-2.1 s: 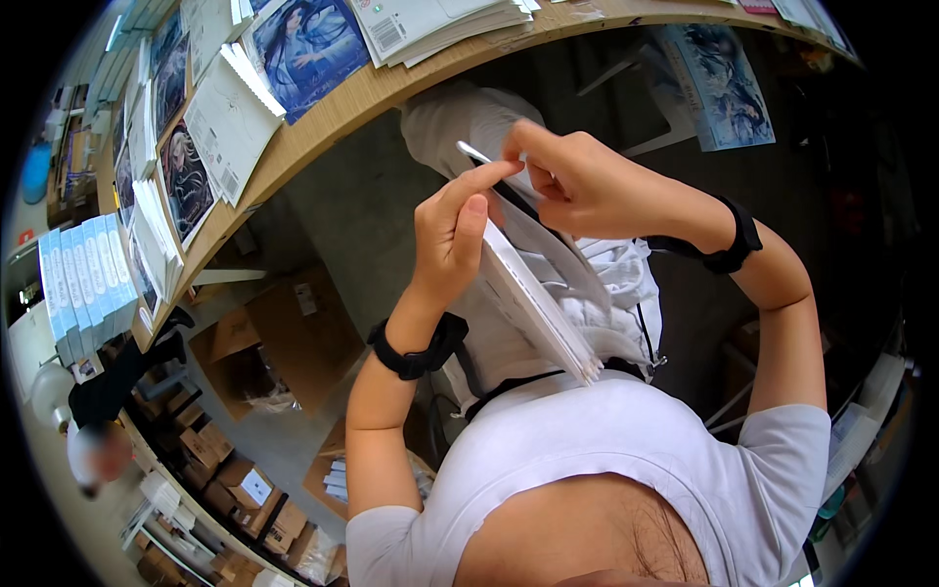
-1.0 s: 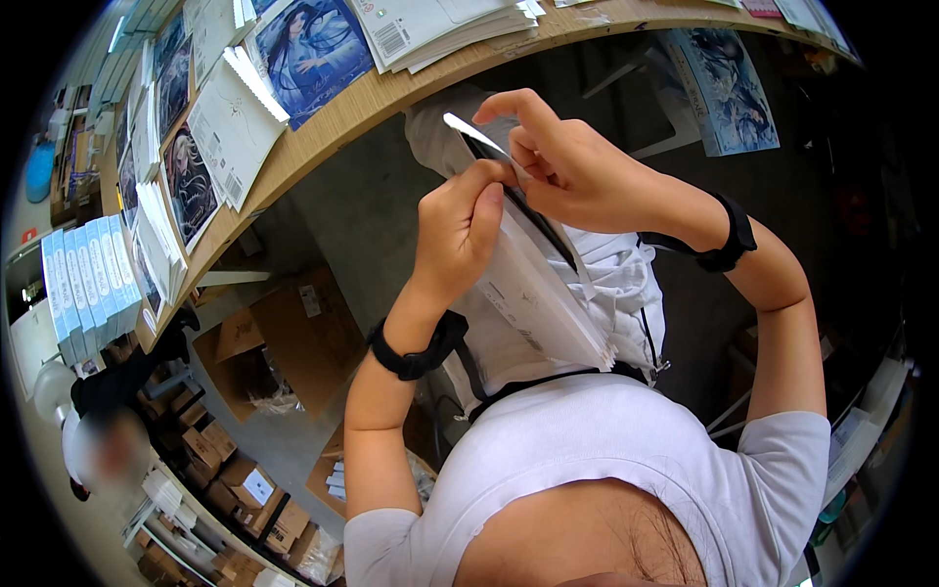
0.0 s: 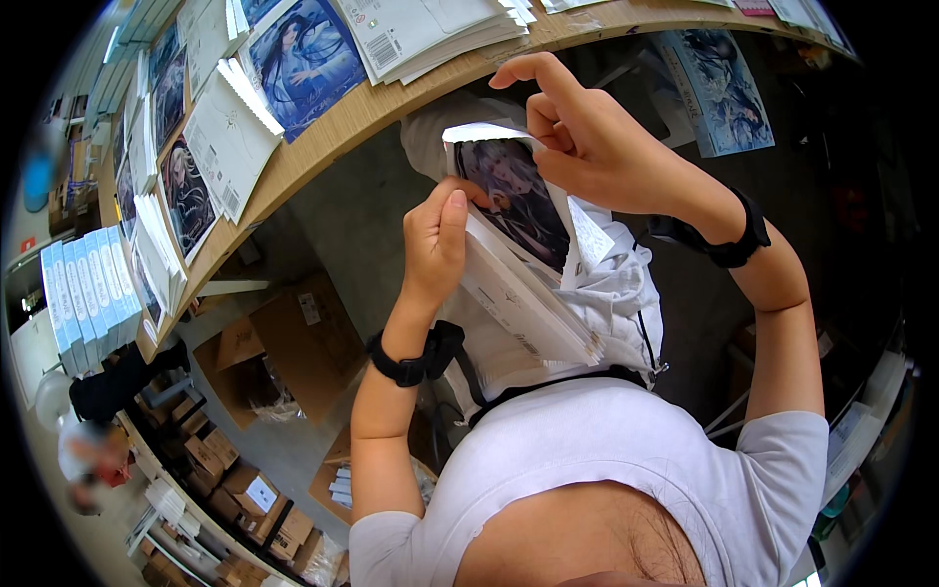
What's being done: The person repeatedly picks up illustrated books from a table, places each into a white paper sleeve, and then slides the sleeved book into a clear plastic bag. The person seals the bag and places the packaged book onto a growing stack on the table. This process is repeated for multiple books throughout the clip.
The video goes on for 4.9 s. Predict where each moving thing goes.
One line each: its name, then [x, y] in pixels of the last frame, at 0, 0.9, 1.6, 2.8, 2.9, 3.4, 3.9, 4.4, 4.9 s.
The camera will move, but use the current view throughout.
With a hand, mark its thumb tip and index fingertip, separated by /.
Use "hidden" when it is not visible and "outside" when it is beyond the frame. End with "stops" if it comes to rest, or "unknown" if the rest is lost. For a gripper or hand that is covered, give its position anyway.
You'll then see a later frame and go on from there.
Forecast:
stack of white paper sleeves: [522, 298] [511, 307] [510, 314] [492, 311] [488, 308] [491, 291] [481, 299] [465, 298] [442, 314]
white sleeve with dark purple art card: [522, 205] [528, 201] [528, 203] [491, 204] [484, 213] [487, 196] [501, 169] [129, 137] [146, 144]
left hand: [458, 191]/[480, 202] [461, 207]/[487, 216] [454, 210]/[481, 222] [437, 218]/[462, 226] [431, 220]/[457, 224] [444, 194]/[465, 196] [441, 201]/[448, 171] [401, 248]/[406, 234] [399, 297]/[371, 269]
right hand: [548, 147]/[499, 84] [548, 151]/[500, 94] [547, 143]/[495, 88] [494, 187]/[445, 146] [493, 217]/[451, 167] [501, 216]/[479, 176] [566, 161]/[582, 156] [141, 133]/[144, 130] [137, 158]/[146, 144]

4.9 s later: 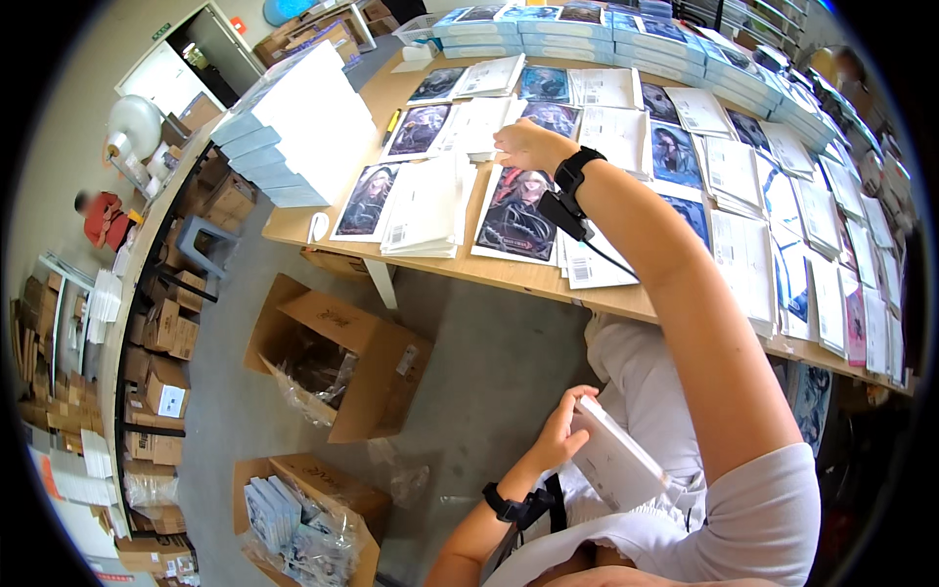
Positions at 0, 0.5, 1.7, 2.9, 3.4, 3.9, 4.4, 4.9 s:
stack of white paper sleeves: [616, 458] [639, 460] [657, 457] [664, 469] [648, 475] [643, 472] stops
white sleeve with dark blue art card: hidden hidden [689, 461] [693, 447] [683, 440] [677, 437] stops
left hand: [593, 429]/[593, 397] [623, 418]/[620, 394] [660, 417]/[668, 407] [693, 441]/[676, 411] [672, 421]/[666, 399] [662, 419]/[660, 395] [661, 418]/[657, 407] [658, 417]/[654, 407]
right hand: [496, 133]/[499, 132] [657, 403]/[631, 386] [718, 430]/[713, 412] [723, 450]/[727, 438] [720, 426]/[722, 419] [712, 427]/[713, 416] [711, 421]/[714, 409] [716, 415]/[715, 405]

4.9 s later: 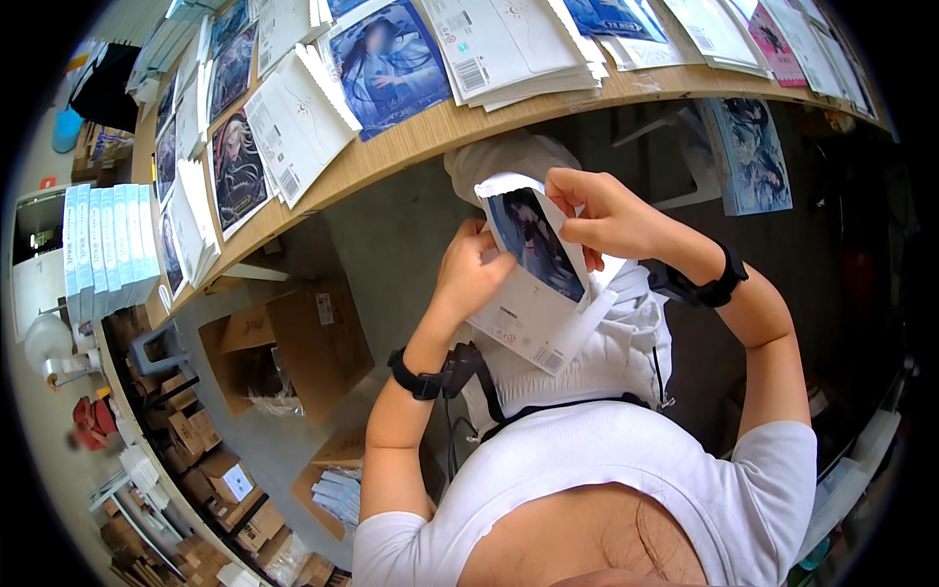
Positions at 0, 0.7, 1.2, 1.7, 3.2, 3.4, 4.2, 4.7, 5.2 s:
stack of white paper sleeves: [528, 320] [511, 321] [522, 330] [517, 328] [519, 297] [520, 295] [559, 307] [559, 309] [555, 295]
white sleeve with dark blue art card: [540, 267] [562, 230] [543, 253] [551, 253] outside outside stops
left hand: [510, 255]/[507, 241] [484, 281]/[495, 260] [501, 272]/[494, 268] [508, 272]/[498, 270] [461, 285]/[446, 247] [464, 281]/[451, 240] [511, 271]/[523, 228] [517, 270]/[517, 227] [517, 262]/[515, 228]
right hand: [571, 229]/[560, 217] [615, 234]/[605, 213] [603, 207]/[583, 229] [594, 224]/[615, 228] outside outside [557, 256]/[540, 225] [552, 260]/[544, 231] [565, 239]/[571, 224]

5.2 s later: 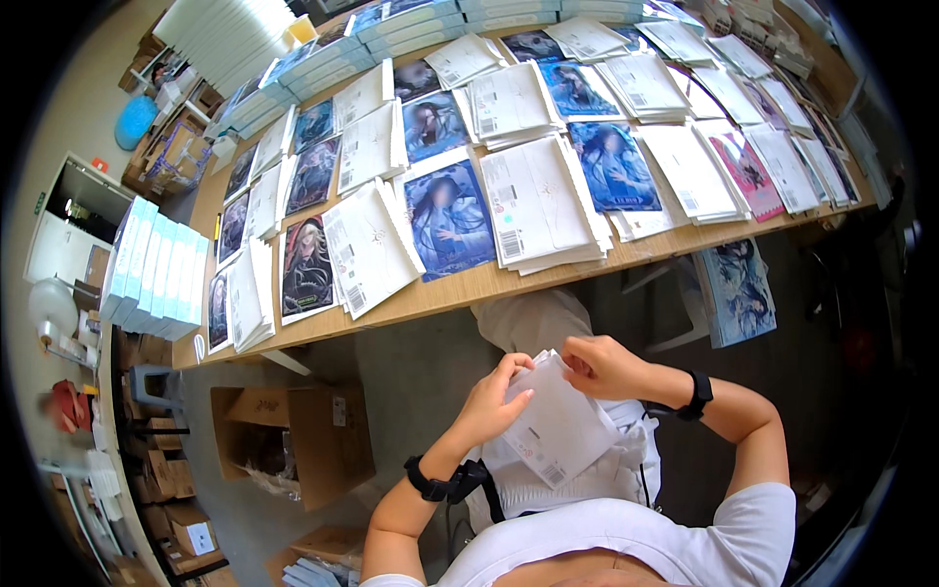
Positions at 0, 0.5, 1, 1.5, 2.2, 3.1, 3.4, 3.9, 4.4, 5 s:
stack of white paper sleeves: [558, 421] [520, 416] [541, 423] [533, 443] [540, 445] [541, 448] [539, 450] [543, 428] [540, 443] [550, 472]
white sleeve with turquoise art card: [560, 418] [575, 418] [625, 370] [544, 412] [551, 407] [551, 406] [550, 404] [580, 385] [538, 400] [540, 411]
left hand: [530, 394]/[530, 366] [523, 395]/[519, 389] [520, 400]/[511, 397] [533, 402]/[526, 389] [558, 391]/[538, 384] [528, 382]/[529, 379] [525, 384]/[526, 380] [512, 405]/[527, 393] [513, 396]/[517, 381] [530, 413]/[529, 401]
right hand: [570, 377]/[575, 365] [626, 423]/[610, 411] [655, 389]/[633, 341] [571, 413]/[538, 360] [575, 393]/[550, 352] [577, 370]/[544, 349] [582, 368]/[547, 347] [625, 384]/[592, 355] [607, 385]/[581, 383] [613, 457]/[614, 435]

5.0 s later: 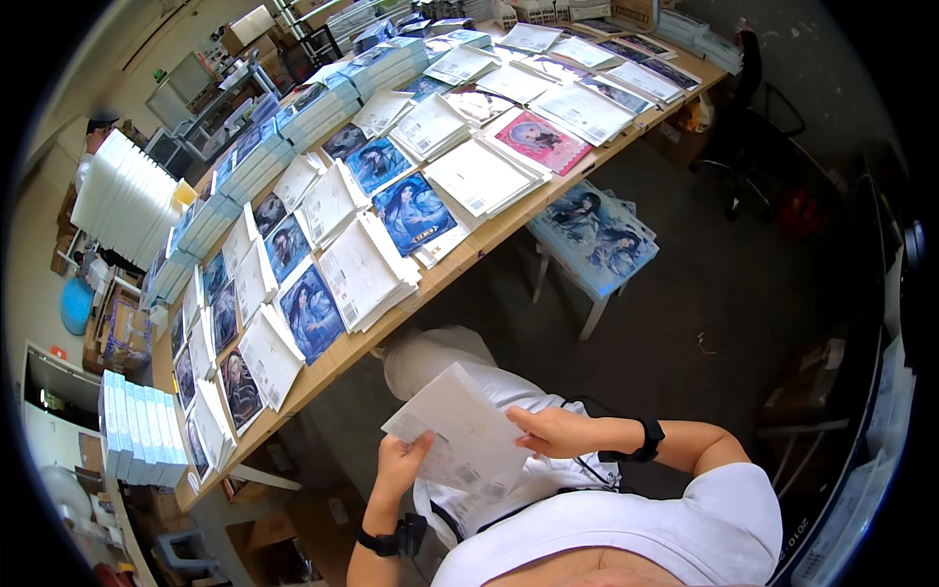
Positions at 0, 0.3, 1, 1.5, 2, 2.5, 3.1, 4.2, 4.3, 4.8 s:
stack of white paper sleeves: [477, 477] [467, 451] [418, 417] [413, 407] [423, 381] [447, 423] [431, 437] [440, 456] stops
white sleeve with turquoise art card: [458, 431] [482, 307] [470, 37] [469, 69] hidden hidden hidden hidden hidden hidden
left hand: [430, 434]/[430, 425] [428, 460]/[434, 441] [378, 429]/[392, 411] [378, 418]/[388, 406] [374, 404]/[386, 377] [421, 428]/[426, 379] [418, 423]/[401, 391] [423, 421]/[419, 416] stops
right hand: [521, 442]/[511, 423] [567, 315]/[555, 304] [510, 27]/[505, 30] [508, 44]/[504, 46] [454, 79]/[447, 76] [444, 391]/[423, 372] [498, 406]/[492, 402] [443, 410]/[411, 372] [442, 408]/[411, 372] [444, 398]/[407, 370]

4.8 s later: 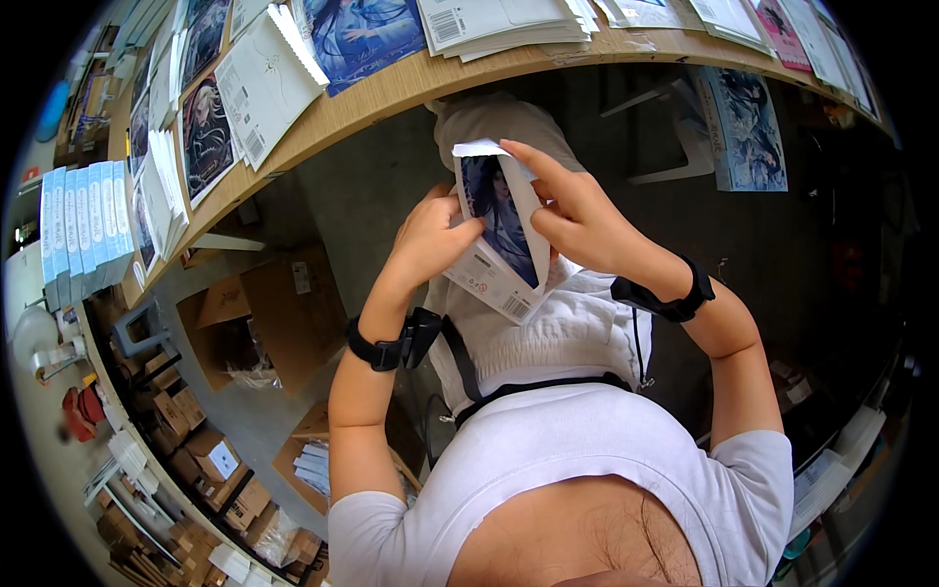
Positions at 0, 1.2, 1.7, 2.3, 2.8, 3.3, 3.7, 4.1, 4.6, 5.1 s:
stack of white paper sleeves: [489, 279] [479, 281] [491, 254] [496, 257] [492, 293] [482, 212] [483, 208] [494, 270] [496, 280] [503, 276]
white sleeve with navy art card: [502, 229] [489, 241] [522, 194] [521, 193] [480, 237] [459, 276] [451, 284] [483, 209] [478, 214] [488, 189]
left hand: [478, 222]/[474, 210] [463, 231]/[451, 224] [464, 241]/[456, 230] [482, 233]/[466, 224] [464, 252]/[459, 210] [471, 254]/[478, 241] [439, 237]/[463, 230] [458, 227]/[453, 198] [458, 233]/[458, 213] [463, 240]/[465, 224]
right hand: [547, 212]/[503, 145] [527, 222]/[479, 173] [563, 204]/[525, 160] [575, 204]/[539, 178] [553, 233]/[504, 220] [547, 257]/[500, 256] [554, 267]/[512, 255] [551, 189]/[513, 173] [531, 202]/[524, 178] [573, 195]/[563, 194]

